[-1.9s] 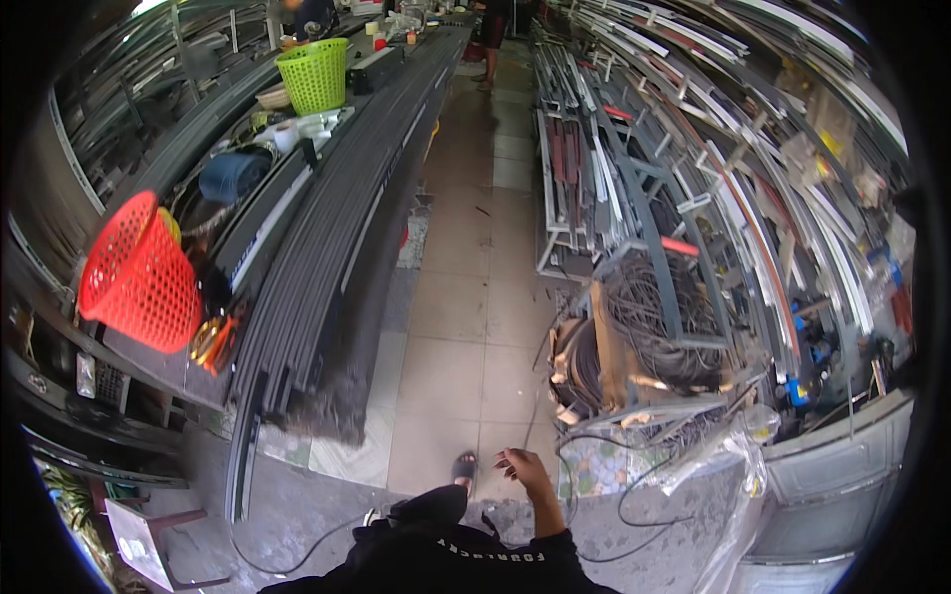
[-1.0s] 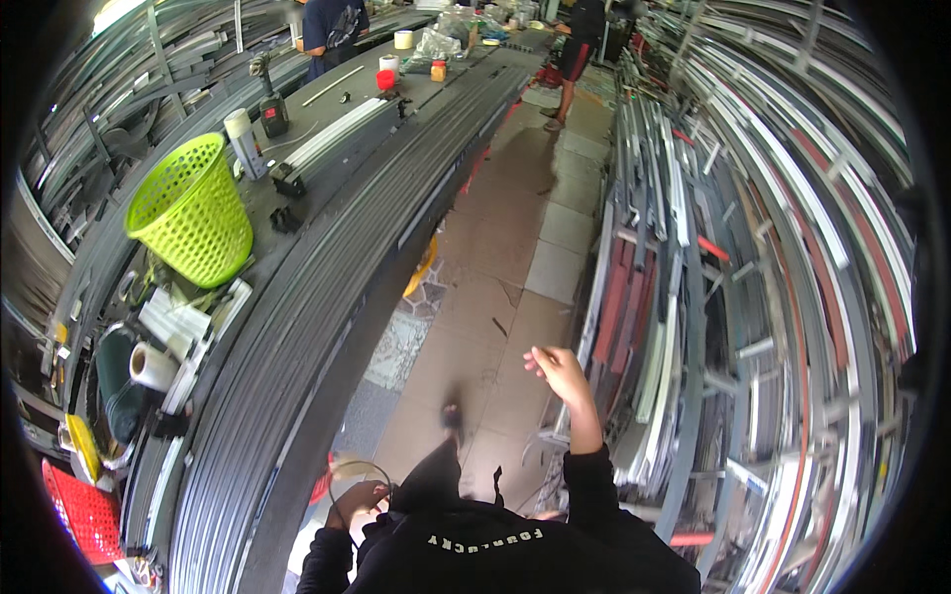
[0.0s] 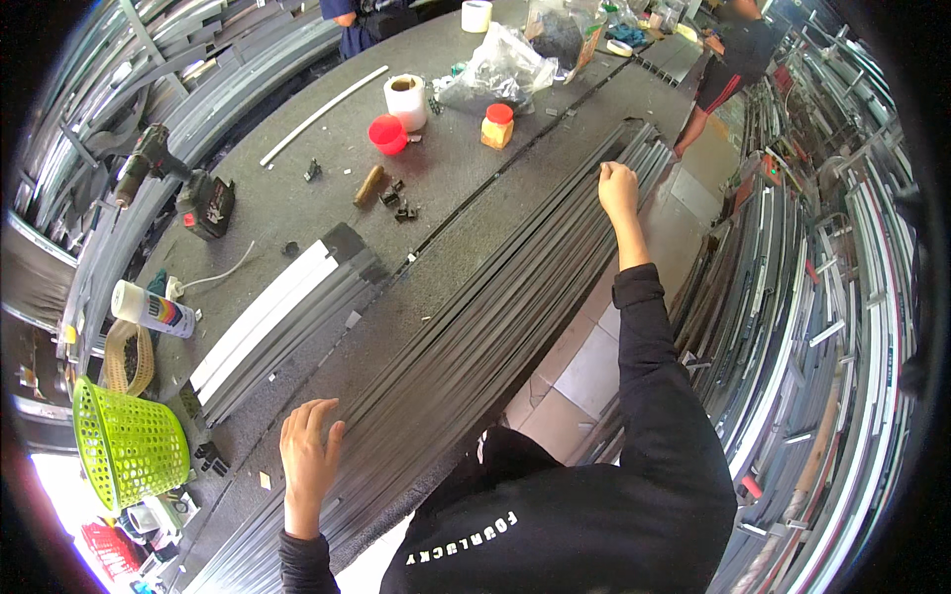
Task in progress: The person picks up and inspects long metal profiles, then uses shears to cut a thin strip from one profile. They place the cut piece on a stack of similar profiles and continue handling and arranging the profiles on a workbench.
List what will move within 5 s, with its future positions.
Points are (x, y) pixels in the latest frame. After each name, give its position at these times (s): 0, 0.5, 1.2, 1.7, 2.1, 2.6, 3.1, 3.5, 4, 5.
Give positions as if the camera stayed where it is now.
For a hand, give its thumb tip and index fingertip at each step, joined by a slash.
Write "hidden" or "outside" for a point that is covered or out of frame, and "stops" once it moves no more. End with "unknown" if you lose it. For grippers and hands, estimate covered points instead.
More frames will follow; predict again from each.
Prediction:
long dark gray metal profile: (461, 304) (461, 308) (470, 303) (470, 293) (469, 299) (229, 560) outside stops
left hand: (341, 425)/(333, 403) (368, 450)/(356, 419) (378, 447)/(365, 416) (380, 433)/(365, 412) (381, 431)/(368, 408) (357, 461)/(323, 437) outside outside outside unknown
right hand: (601, 165)/(602, 168) (598, 164)/(602, 169) (598, 170)/(602, 174) (606, 153)/(603, 165) (597, 163)/(598, 171) (625, 175)/(612, 169) (277, 495)/(276, 494) outside (147, 575)/(144, 565) unknown

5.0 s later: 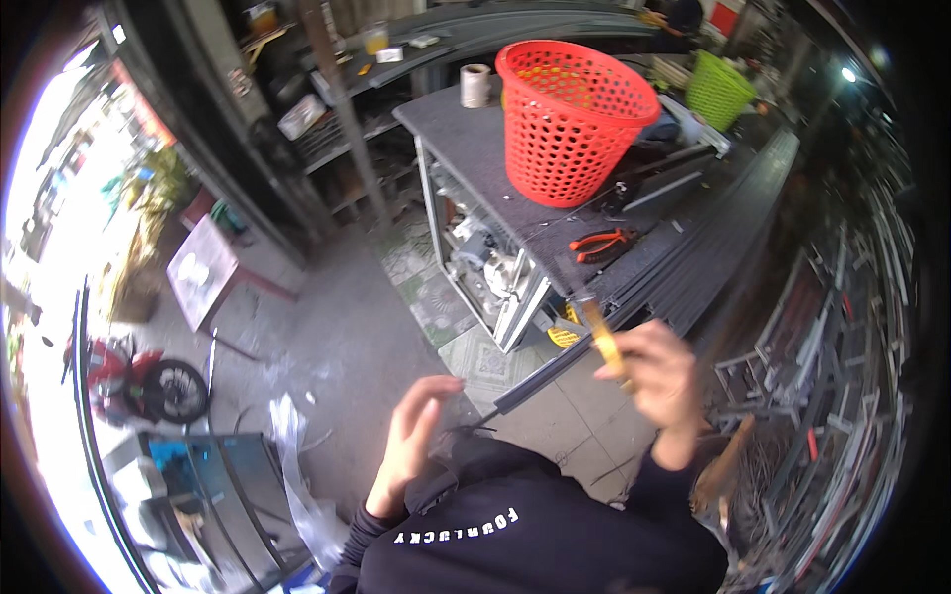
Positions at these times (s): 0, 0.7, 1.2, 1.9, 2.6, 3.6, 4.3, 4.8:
gold-handled shears: (597, 330) (501, 531) (525, 441) (525, 444) (626, 228) stops
short black rubber strip: hidden (482, 425) (467, 437) (465, 417) (485, 285) (507, 354) (427, 482) (448, 505)
left hand: (449, 407)/(457, 379) (453, 511)/(484, 457) (470, 441)/(481, 464) (461, 422)/(466, 439) (487, 296)/(483, 320) (485, 370)/(476, 380) (647, 277)/(624, 276) (648, 270)/(626, 267)
right hand: (622, 371)/(602, 367) (463, 521)/(468, 529) (527, 452)/(520, 469) (502, 464)/(545, 489) (557, 303)/(594, 294) (519, 363)/(509, 354) (423, 482)/(420, 468) (443, 490)/(438, 476)

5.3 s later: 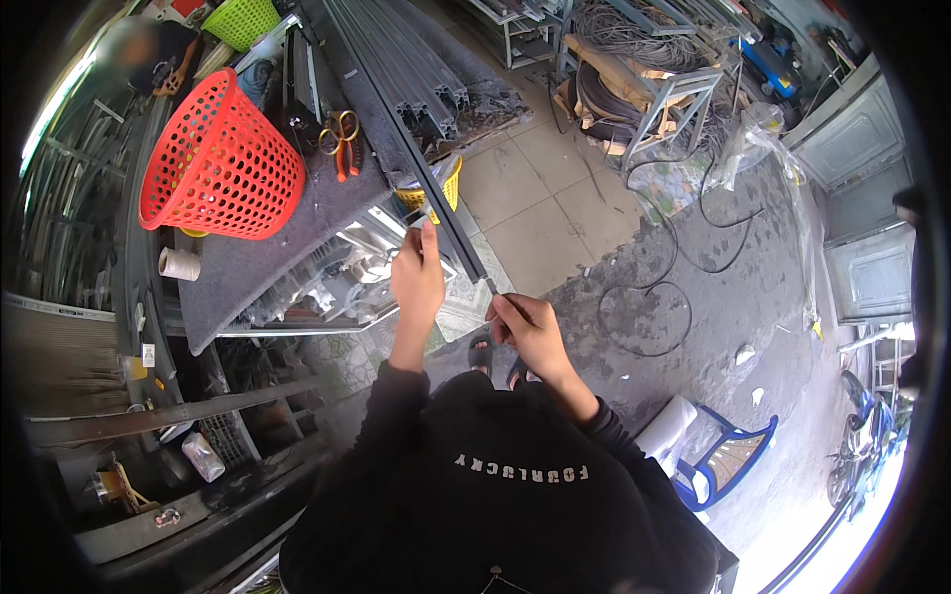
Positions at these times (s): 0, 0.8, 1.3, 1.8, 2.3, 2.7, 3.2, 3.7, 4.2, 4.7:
long dark gray metal profile: (395, 134) (403, 136) (405, 132) (403, 136) (403, 133) (383, 110) (395, 121) (393, 121) (401, 141) (402, 150)
short black rubber strip: (505, 315) (510, 326) (529, 327) (523, 347) (539, 354) (548, 356) (520, 331) (509, 318) (497, 314) (488, 309)
left hand: (429, 222)/(435, 242) (431, 203)/(467, 209) (434, 207)/(471, 212) (435, 207)/(470, 214) (440, 211)/(475, 215) (445, 216)/(478, 222) (443, 220)/(476, 225) (440, 219)/(476, 222) (438, 214)/(462, 223) (421, 222)/(450, 220)
right hand: (496, 297)/(489, 319) (506, 305)/(497, 323) (525, 316)/(529, 316) (514, 311)/(509, 337) (538, 359)/(533, 377) (538, 352)/(538, 366) (520, 332)/(511, 342) (512, 314)/(504, 323) (491, 300)/(476, 327) (506, 313)/(494, 336)

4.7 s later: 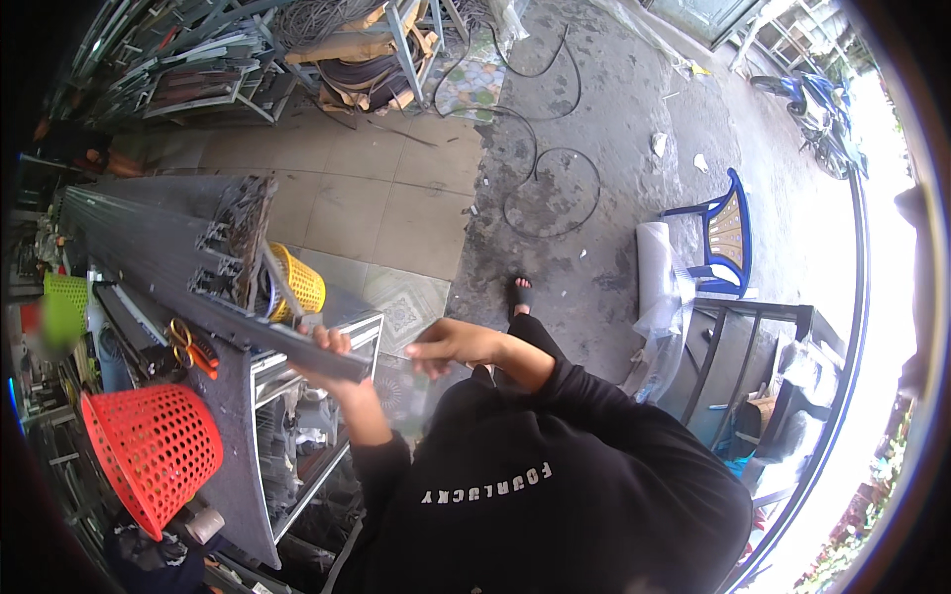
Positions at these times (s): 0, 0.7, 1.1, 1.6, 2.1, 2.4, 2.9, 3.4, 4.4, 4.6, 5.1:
long black rubber strip: (591, 166) (591, 166) (578, 182) (565, 202) (519, 273) (539, 323) (409, 496) (406, 414) (395, 426) (398, 416) (604, 323)
left hand: (287, 349)/(303, 325) (521, 335)/(502, 328) (499, 323)/(487, 307) (448, 230)/(479, 210) (462, 253)/(460, 226) (319, 420)/(347, 336) (207, 397)/(215, 343) (252, 292)/(242, 288) (253, 307)/(225, 320) (283, 335)/(271, 332) (501, 367)/(501, 362)
right hand: (407, 353)/(422, 372) (535, 214)/(531, 222) (518, 188)/(511, 192) (548, 277)/(543, 281) (508, 298)/(511, 303) (513, 400)/(515, 402) (478, 459)/(474, 450) (401, 366)/(425, 385) (402, 363)/(429, 383) (399, 366)/(425, 387) (856, 168)/(864, 213)

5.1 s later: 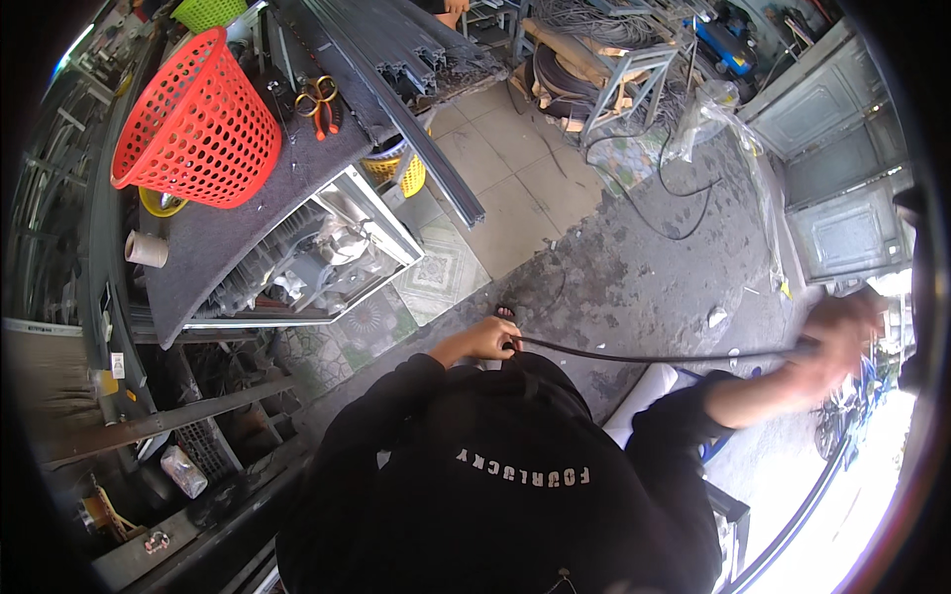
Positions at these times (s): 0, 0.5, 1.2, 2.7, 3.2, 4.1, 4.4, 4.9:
long black rubber strip: (639, 358) (661, 342) (512, 345) (490, 294) (500, 259) stops
left hand: (512, 351)/(515, 348) (493, 300)/(486, 309) (407, 347)/(392, 346) (419, 180)/(426, 147) (454, 156)/(427, 134) (415, 114)/(393, 122) (412, 117)/(384, 120) (409, 107)/(387, 117)
right hand: (869, 322)/(865, 343) (716, 362)/(733, 358) (599, 370)/(598, 370) (509, 306)/(497, 317) (484, 214)/(473, 245) (483, 217)/(473, 248) (484, 218)/(473, 248) (485, 209)/(475, 239)

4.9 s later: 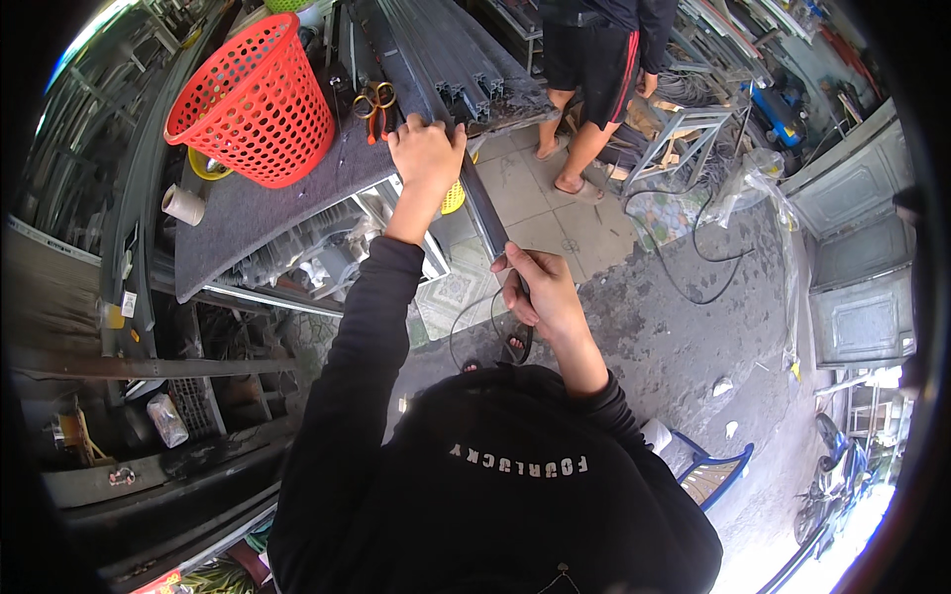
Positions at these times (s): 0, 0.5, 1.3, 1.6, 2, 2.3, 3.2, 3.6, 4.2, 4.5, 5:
long dark gray metal profile: (432, 108) (432, 108) (432, 108) (432, 108) (432, 108) (432, 108) (432, 108) (432, 108) (432, 108) (448, 126) (455, 150)
long black rubber strip: (522, 291) (520, 297) (517, 298) (519, 294) (519, 298) (519, 299) (517, 303) (486, 295) (537, 370) (522, 321) (528, 346)
left hand: (461, 129)/(438, 135) (465, 134)/(442, 137) (466, 135)/(443, 138) (465, 131)/(442, 137) (468, 135)/(443, 139) (466, 140)/(438, 155) (479, 159)/(449, 168) (477, 178)/(484, 199) (505, 300)/(506, 293) (446, 171)/(473, 183) (490, 222)/(497, 227)
right hand: (513, 244)/(498, 270) (510, 251)/(495, 277) (509, 254)/(493, 277) (514, 248)/(492, 273) (513, 256)/(495, 278) (512, 256)/(494, 278) (512, 260)/(494, 282) (486, 305)/(472, 303) (596, 331)/(566, 342) (521, 288)/(507, 305) (529, 319)/(512, 343)

